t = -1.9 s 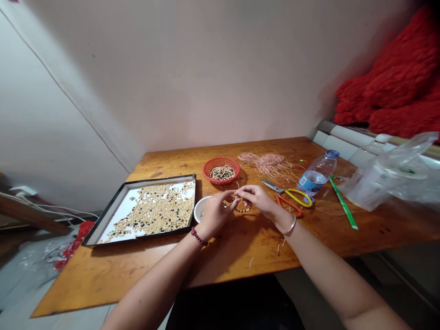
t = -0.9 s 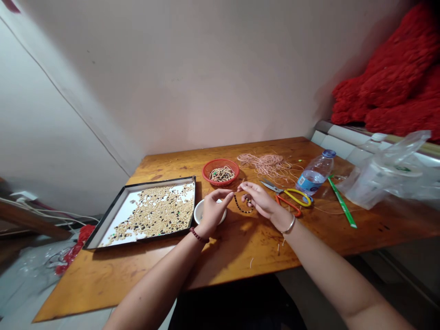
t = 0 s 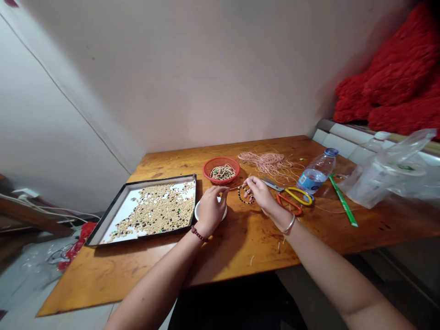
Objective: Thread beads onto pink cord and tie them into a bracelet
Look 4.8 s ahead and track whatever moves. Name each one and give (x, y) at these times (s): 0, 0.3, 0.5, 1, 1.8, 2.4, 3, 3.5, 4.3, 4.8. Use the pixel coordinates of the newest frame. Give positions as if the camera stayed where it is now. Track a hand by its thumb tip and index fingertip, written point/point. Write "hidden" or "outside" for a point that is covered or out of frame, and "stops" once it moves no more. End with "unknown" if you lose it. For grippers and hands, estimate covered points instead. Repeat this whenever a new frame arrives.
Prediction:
beaded bracelet on pink cord: (246, 194) (247, 195) (248, 195) (238, 189) (243, 204) (238, 196) (238, 201) (235, 204) stops
left hand: (228, 192)/(230, 190) (227, 192)/(229, 193) (226, 193)/(228, 194) (228, 192)/(230, 192) (233, 194)/(234, 193) (228, 188)/(227, 188) (231, 190)/(224, 183) (231, 190)/(228, 183) (236, 198)/(238, 192) (234, 196)/(235, 195)
right hand: (246, 179)/(245, 184) (247, 178)/(247, 184) (247, 178)/(247, 184) (248, 177)/(248, 182) (237, 189)/(235, 191) (241, 185)/(239, 187) (235, 191)/(236, 191) (234, 196)/(232, 197) (236, 191)/(234, 193) (235, 191)/(235, 193)

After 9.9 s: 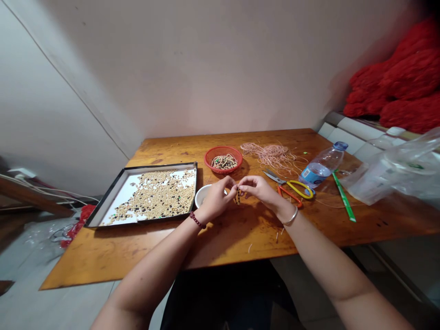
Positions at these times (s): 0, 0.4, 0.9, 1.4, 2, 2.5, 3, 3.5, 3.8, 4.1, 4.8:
right hand: (238, 188)/(238, 188) (238, 188)/(241, 186) (239, 189)/(234, 187) (238, 185)/(238, 185) (242, 181)/(246, 176) (269, 162)/(273, 160) (238, 184)/(239, 187) (240, 184)/(241, 186) (239, 182)/(242, 185) (239, 182)/(241, 185) (240, 178)/(241, 183)

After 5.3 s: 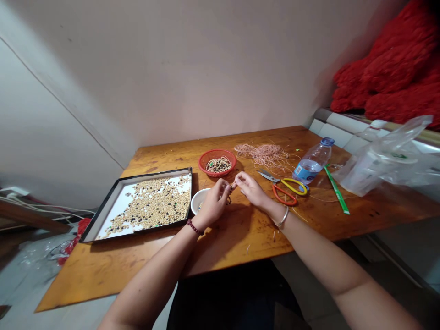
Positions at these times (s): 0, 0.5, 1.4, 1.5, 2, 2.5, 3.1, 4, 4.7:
beaded bracelet on pink cord: (230, 194) (233, 195) (237, 189) (236, 190) (235, 190) (232, 192) stops
left hand: (231, 187)/(229, 191) (231, 187)/(230, 192) (228, 185)/(228, 190) (227, 186)/(228, 189) (226, 184)/(227, 187) (227, 183)/(228, 185) (231, 186)/(228, 187) (225, 182)/(224, 183) (229, 184)/(229, 186)
right hand: (235, 179)/(236, 183) (235, 178)/(237, 182) (239, 175)/(241, 179) (239, 174)/(241, 178) (239, 176)/(241, 180) (235, 177)/(243, 188) (238, 178)/(252, 190) (238, 177)/(242, 186) (246, 168)/(254, 182)

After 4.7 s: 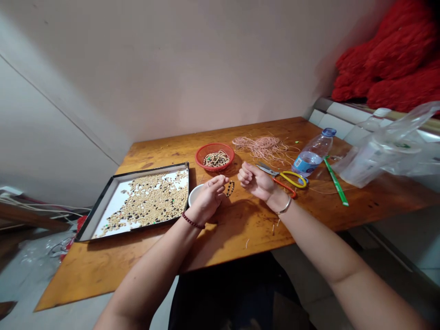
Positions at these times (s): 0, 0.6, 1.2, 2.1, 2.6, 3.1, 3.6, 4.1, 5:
left hand: (227, 180)/(227, 181) (229, 180)/(230, 183) (226, 181)/(229, 175) (235, 190)/(238, 185) (226, 180)/(227, 180) (228, 181)/(228, 181) (230, 186)/(232, 182) (229, 184)/(230, 183) (233, 186)/(231, 177)
right hand: (244, 163)/(252, 177) (233, 176)/(226, 173) (228, 184)/(227, 186) (232, 177)/(231, 178) (231, 178)/(230, 179) stops

